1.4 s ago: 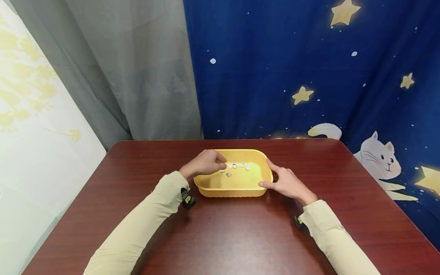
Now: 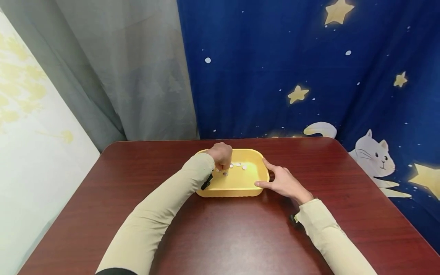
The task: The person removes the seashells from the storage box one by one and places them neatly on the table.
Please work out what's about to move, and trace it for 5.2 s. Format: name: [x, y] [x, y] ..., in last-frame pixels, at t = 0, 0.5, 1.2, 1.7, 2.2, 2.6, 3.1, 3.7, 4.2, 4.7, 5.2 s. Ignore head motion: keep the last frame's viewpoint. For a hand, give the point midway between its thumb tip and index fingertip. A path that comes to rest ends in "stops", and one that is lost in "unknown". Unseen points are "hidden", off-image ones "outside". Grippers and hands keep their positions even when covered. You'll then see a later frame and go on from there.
small purple seashell: [225, 174] hidden hidden [223, 166] [203, 183] [191, 207] [193, 220] [196, 221] stops
left hand: [219, 166] [221, 173] [220, 174] [217, 168] [201, 185] [188, 207] [189, 220] [191, 221] [191, 220] [185, 207] [190, 180]

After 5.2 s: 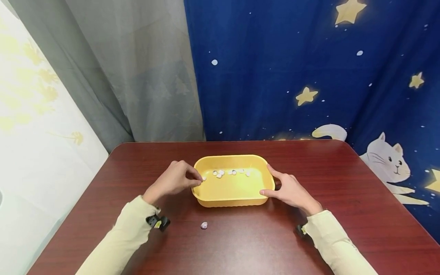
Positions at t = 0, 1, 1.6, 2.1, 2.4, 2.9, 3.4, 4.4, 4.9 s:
small pinkish-white seashell: [204, 178] hidden hidden hidden [217, 179] [211, 185] [206, 203] [212, 221] [212, 223]
left hand: [197, 183] [202, 176] [204, 174] [211, 180] [213, 180] [210, 187] [205, 204] [207, 224] [207, 225]

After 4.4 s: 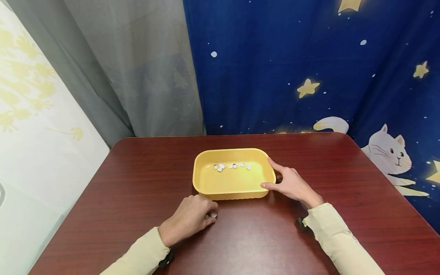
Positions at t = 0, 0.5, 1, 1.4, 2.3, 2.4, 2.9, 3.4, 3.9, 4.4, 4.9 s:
small cream seashell: [216, 167] [216, 167] [216, 167] [216, 167] [216, 167] [216, 167] [216, 168] [217, 170] [220, 169] [216, 182] [214, 214]
left hand: [209, 219] [209, 219] [211, 213] [212, 178] [216, 162] [213, 163] [212, 167] [211, 172] [215, 170] [210, 184] [210, 212]

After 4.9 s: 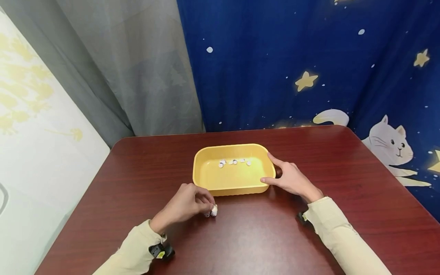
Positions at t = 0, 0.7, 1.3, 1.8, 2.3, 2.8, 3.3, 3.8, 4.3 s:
small cream seashell: [214, 209] [225, 212] stops
left hand: [210, 208] [220, 209] [215, 202] [211, 163] [215, 159] [215, 160] [214, 160] [217, 169] [217, 168]

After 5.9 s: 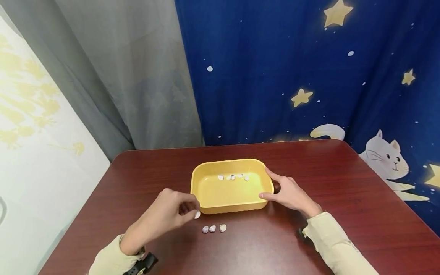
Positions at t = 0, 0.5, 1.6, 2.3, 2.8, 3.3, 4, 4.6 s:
small white and lilac seashell: [197, 215] [194, 239] [197, 249] [198, 245] [211, 237] [227, 229] [232, 226] [231, 226]
left hand: [193, 214] [190, 239] [190, 248] [189, 245] [203, 237] [221, 227] [225, 226] [229, 211]

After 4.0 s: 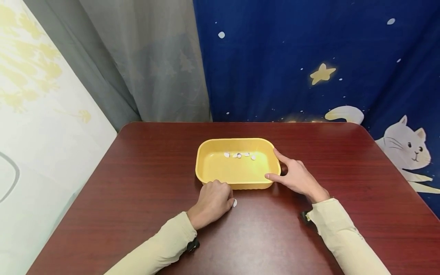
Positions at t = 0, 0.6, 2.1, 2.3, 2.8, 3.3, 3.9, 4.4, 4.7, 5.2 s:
small white seashell: [227, 154] [227, 154] [227, 154] [227, 154] hidden hidden [225, 164] [227, 165] [226, 167] [226, 168]
left hand: [227, 202] [233, 188] [225, 151] [224, 150] [228, 148] [228, 149] [222, 157] [222, 160] [221, 162] [222, 167]

